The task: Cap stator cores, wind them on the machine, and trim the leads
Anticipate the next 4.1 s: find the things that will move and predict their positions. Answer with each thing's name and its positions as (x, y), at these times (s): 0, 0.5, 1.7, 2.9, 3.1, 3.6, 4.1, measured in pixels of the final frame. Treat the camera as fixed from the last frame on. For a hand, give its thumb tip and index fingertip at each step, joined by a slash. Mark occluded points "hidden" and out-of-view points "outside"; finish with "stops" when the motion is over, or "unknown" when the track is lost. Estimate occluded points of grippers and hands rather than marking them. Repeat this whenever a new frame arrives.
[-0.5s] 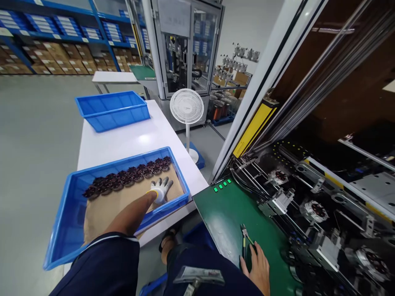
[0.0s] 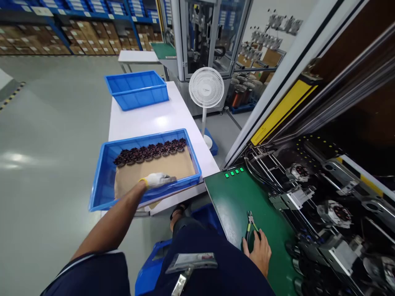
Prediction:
blue plastic bin with cardboard liner and wound stators: (148, 169) (152, 170) (151, 173) (196, 154) stops
right hand: (245, 240)/(255, 230) (244, 239)/(254, 229) (245, 238)/(252, 230) (238, 234)/(248, 224) (238, 233)/(247, 224) (236, 233)/(246, 223) (234, 238)/(250, 227)

